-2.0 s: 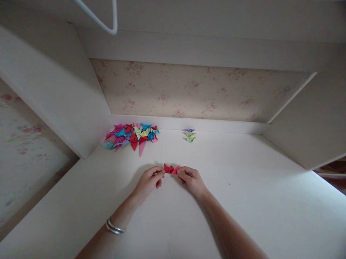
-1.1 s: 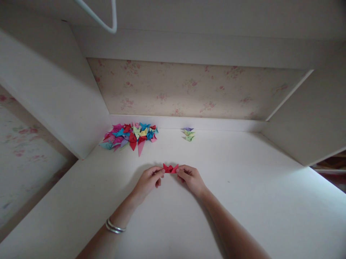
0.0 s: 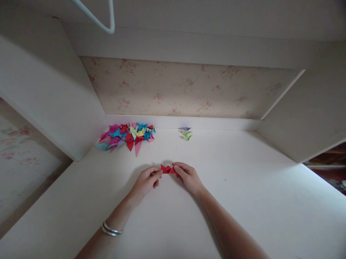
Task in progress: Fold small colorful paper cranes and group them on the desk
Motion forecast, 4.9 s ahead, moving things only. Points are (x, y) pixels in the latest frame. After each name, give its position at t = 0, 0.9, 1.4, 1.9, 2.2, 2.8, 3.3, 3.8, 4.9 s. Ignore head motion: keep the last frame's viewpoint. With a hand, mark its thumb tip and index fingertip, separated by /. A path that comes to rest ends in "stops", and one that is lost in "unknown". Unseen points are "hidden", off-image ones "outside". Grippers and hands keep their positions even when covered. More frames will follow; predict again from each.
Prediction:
small red paper crane: (168, 170) (170, 171) (170, 171) (196, 140) (206, 131) (198, 130) (193, 130) stops
left hand: (163, 171)/(162, 176) (164, 173)/(164, 176) (165, 173)/(164, 176) (165, 173)/(165, 177) (166, 174)/(166, 179) (164, 169)/(165, 175) (163, 169)/(164, 174) (163, 170)/(164, 174) (139, 134)/(139, 131)
right hand: (175, 166)/(171, 166) (176, 165)/(174, 171) (177, 165)/(174, 173) (201, 138)/(198, 142) (210, 130)/(207, 132) unknown

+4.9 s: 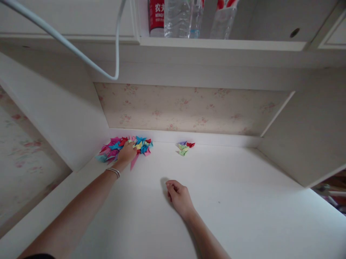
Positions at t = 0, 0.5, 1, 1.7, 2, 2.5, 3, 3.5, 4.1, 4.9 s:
yellow paper crane: (138, 146) (143, 143) (171, 180) (166, 183) (166, 181) stops
left hand: (136, 147)/(136, 144) (139, 145)/(139, 147) (165, 183)/(165, 184) (163, 184)/(164, 184) (160, 181)/(161, 184) stops
right hand: (168, 184)/(164, 186) (168, 183)/(165, 186) (178, 177)/(173, 173) (174, 180)/(172, 186) (170, 184)/(169, 186) (171, 183)/(170, 187) stops

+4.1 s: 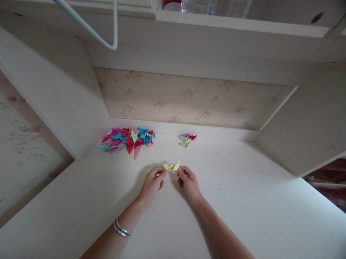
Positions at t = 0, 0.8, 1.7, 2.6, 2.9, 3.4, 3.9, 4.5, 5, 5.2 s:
yellow paper crane: (172, 167) (171, 167) (169, 170) (169, 171) (179, 161) (199, 144) (194, 141) stops
left hand: (167, 170)/(167, 172) (166, 169)/(166, 171) (163, 169)/(163, 167) (165, 169)/(162, 168) (176, 159)/(173, 158) (196, 140)/(198, 140) (193, 137)/(194, 138) (190, 136)/(191, 137) (166, 169)/(166, 169) (156, 174)/(157, 172)
right hand: (180, 168)/(178, 174) (178, 169)/(177, 174) (178, 172)/(177, 175) (182, 171)/(180, 175) (180, 172)/(178, 177) (175, 178)/(171, 180) (174, 178)/(170, 180) (175, 178)/(170, 181) (173, 179)/(170, 183) (171, 180)/(169, 185)

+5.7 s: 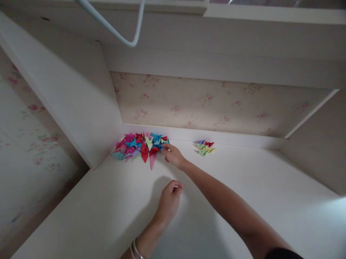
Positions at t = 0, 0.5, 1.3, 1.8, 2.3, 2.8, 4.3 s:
light green paper crane: (149, 143) (148, 143) (184, 173) (192, 191) (189, 190) (190, 189) (194, 185)
left hand: (179, 190)/(183, 189) (181, 187)/(185, 190) (187, 187)/(188, 184) (193, 193)/(193, 196) (193, 194)/(193, 191) (192, 192)/(190, 198) (191, 190)/(187, 184)
right hand: (162, 149)/(160, 146) (153, 139)/(152, 140) (196, 172)/(193, 174) (203, 186)/(199, 188) (196, 192)/(190, 189) (197, 191)/(191, 187) (201, 182)/(197, 184)

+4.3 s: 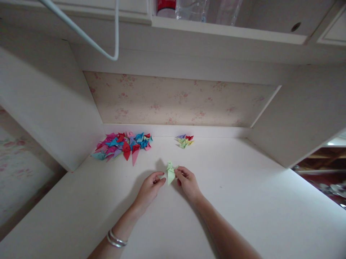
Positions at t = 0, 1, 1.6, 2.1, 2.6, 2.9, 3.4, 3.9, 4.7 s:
light green paper crane: (170, 173) (184, 152) stops
left hand: (166, 178)/(165, 174) (167, 182)/(168, 183) (167, 181)/(168, 184) (167, 182)/(168, 184) (167, 182)/(168, 184) (167, 183)/(169, 184) (167, 184)/(169, 185) (158, 177)/(160, 177) (127, 149)/(127, 152)
right hand: (175, 169)/(174, 172) (188, 153)/(188, 153) (189, 153)/(187, 153) (189, 153)/(188, 153) (189, 153)/(189, 152) (191, 152)/(191, 151) (196, 156)/(195, 156) (190, 178)/(188, 179) (190, 176)/(186, 178)

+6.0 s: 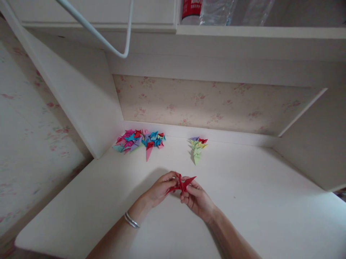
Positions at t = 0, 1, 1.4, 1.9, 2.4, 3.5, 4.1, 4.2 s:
larger red paper crane: (182, 185) (184, 178) (183, 179) (182, 179) (182, 177) (178, 174) (181, 178) (181, 181)
left hand: (180, 181)/(180, 181) (178, 175)/(180, 179) (178, 175)/(180, 177) (177, 175)/(179, 178) (177, 174)/(178, 177) (175, 173)/(174, 172) (180, 177)/(178, 177) (181, 178)/(179, 179)
right hand: (185, 186)/(183, 181) (187, 183)/(185, 179) (187, 185)/(186, 180) (188, 184)/(187, 180) (191, 178)/(186, 177) (178, 195)/(175, 198) (180, 197)/(176, 200) (179, 198)/(176, 200)

